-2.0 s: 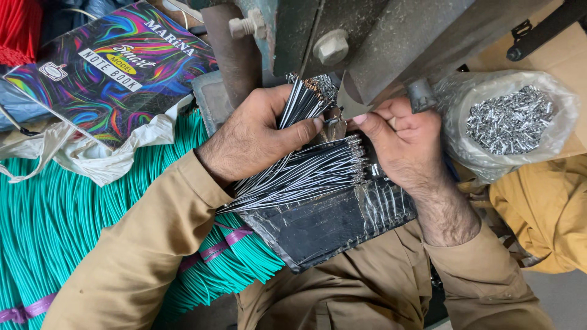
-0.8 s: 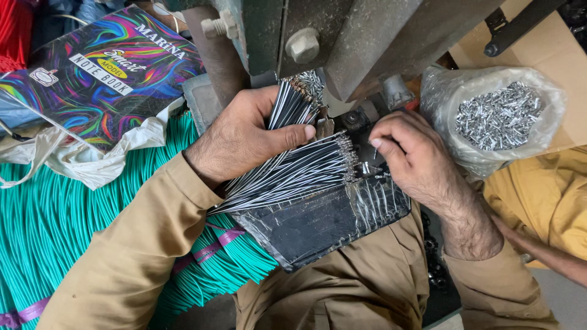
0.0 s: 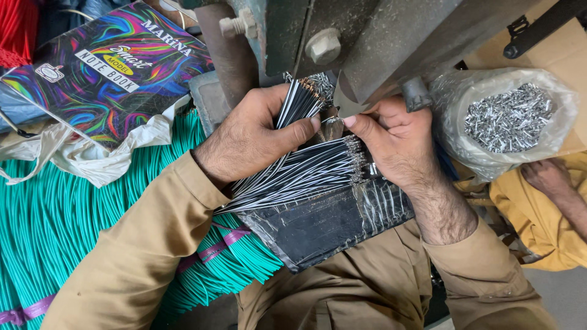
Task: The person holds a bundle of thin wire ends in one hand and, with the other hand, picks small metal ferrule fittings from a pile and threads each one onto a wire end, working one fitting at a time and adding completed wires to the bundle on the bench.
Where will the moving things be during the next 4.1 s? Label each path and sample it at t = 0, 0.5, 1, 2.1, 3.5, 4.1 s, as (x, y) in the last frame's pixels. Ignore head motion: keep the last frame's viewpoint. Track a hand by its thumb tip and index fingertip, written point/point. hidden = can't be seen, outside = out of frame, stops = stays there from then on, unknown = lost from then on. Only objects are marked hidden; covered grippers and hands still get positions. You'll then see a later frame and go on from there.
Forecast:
small metal ferrule: hidden hidden hidden (404, 158) (340, 119) hidden
left hand: (317, 127)/(317, 122) (316, 129)/(313, 125) (323, 142)/(319, 128) (317, 128)/(313, 126) stops
right hand: (349, 119)/(346, 109) (348, 118)/(348, 111) (387, 146)/(384, 136) (414, 169)/(412, 158) (351, 114)/(349, 103) (347, 119)/(349, 111)

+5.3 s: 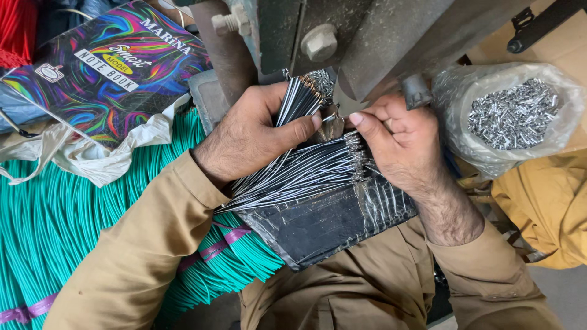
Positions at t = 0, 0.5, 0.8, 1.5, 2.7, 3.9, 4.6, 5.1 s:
small metal ferrule: (343, 117) (349, 128) (352, 135) hidden hidden hidden hidden hidden
small metal ferrule: hidden hidden hidden (374, 156) (339, 116) hidden hidden hidden
small metal ferrule: hidden hidden hidden hidden hidden (383, 150) (341, 115) (338, 117)
left hand: (320, 123)/(319, 120) (316, 125)/(312, 122) (323, 135)/(318, 124) (319, 131)/(320, 120) (318, 125)/(316, 123) stops
right hand: (358, 118)/(360, 116) (345, 120)/(351, 110) (367, 139)/(363, 129) (380, 160)/(383, 150) (351, 116)/(350, 111) (389, 153)/(392, 147) (353, 116)/(350, 108) (352, 125)/(350, 116)

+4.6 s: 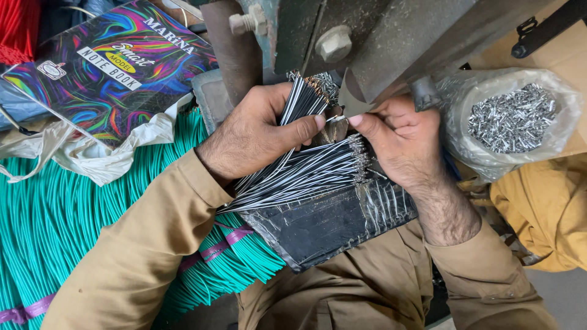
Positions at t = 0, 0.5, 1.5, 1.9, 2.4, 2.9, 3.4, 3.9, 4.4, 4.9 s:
small metal ferrule: hidden hidden hidden hidden hidden (380, 128) (341, 118) (339, 119) hidden hidden
left hand: (322, 124)/(319, 125) (322, 125)/(322, 123) (322, 124)/(317, 128) (321, 126)/(318, 126) (328, 140)/(325, 127) (324, 129)/(323, 125) (320, 126)/(319, 127) (315, 127)/(314, 124) (321, 133)/(320, 126) (321, 127)/(318, 126)
right hand: (355, 118)/(351, 111) (353, 127)/(351, 118) (354, 120)/(352, 111) (350, 119)/(352, 116) (378, 157)/(376, 146) (390, 129)/(381, 123) (353, 118)/(351, 110) (352, 126)/(351, 117) (386, 168)/(392, 161) (364, 118)/(364, 113)

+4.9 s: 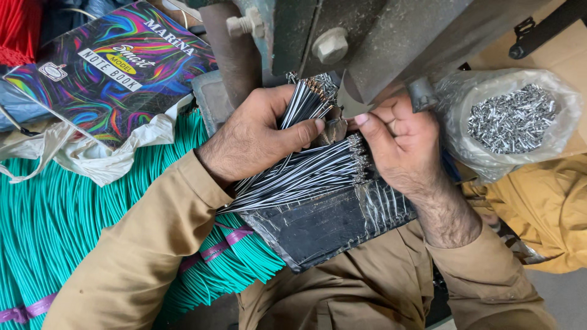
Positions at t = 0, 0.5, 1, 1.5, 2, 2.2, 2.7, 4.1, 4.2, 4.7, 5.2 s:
pinch of small metal ferrules: hidden hidden hidden (496, 120) (409, 166) (386, 172) (382, 166) stops
small metal ferrule: hidden hidden hidden hidden hidden hidden (385, 151) (338, 119) (339, 119) hidden hidden
left hand: (321, 128)/(317, 126) (318, 128)/(314, 129) (321, 149)/(322, 129) (317, 133)/(320, 121) (318, 133)/(322, 120) (319, 134)/(321, 121) (323, 131)/(324, 127) (317, 129)/(321, 120) (317, 127)/(320, 122) (321, 133)/(327, 122) (322, 125)/(323, 120)
right hand: (364, 118)/(364, 114) (349, 121)/(354, 121) (411, 129)/(408, 122) (487, 128)/(489, 118) (421, 168)/(410, 157) (396, 176)/(383, 163) (405, 161)/(397, 148) (349, 121)/(348, 115) (351, 127)/(349, 120) (390, 160)/(390, 150) (384, 119)/(384, 114)

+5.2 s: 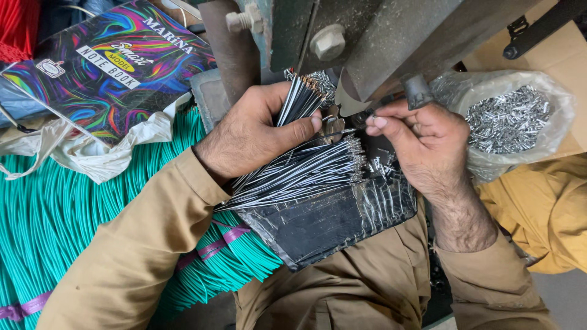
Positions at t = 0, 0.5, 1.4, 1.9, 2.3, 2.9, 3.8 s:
small metal ferrule: (370, 115) (338, 117) hidden hidden hidden hidden hidden
left hand: (320, 124)/(321, 119) (322, 126)/(322, 120) (320, 122)/(318, 119) (318, 127)/(315, 128) (317, 127)/(312, 129) (326, 147)/(322, 124) (318, 130)/(316, 126)
right hand: (381, 119)/(381, 114) (350, 117)/(347, 110) (386, 149)/(385, 140) (360, 121)/(360, 115) (350, 120)/(349, 116) (385, 149)/(378, 138) (370, 118)/(366, 113)

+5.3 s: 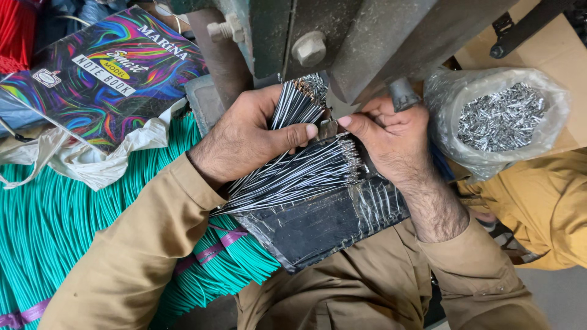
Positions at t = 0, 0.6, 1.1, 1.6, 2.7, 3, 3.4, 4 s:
right hand: (345, 118)/(350, 118) (345, 120)/(344, 117) (343, 125)/(341, 119) (385, 166)/(385, 145) (380, 158)/(385, 150) (389, 150)/(393, 148) (392, 146)/(396, 145) (395, 143)/(396, 140)

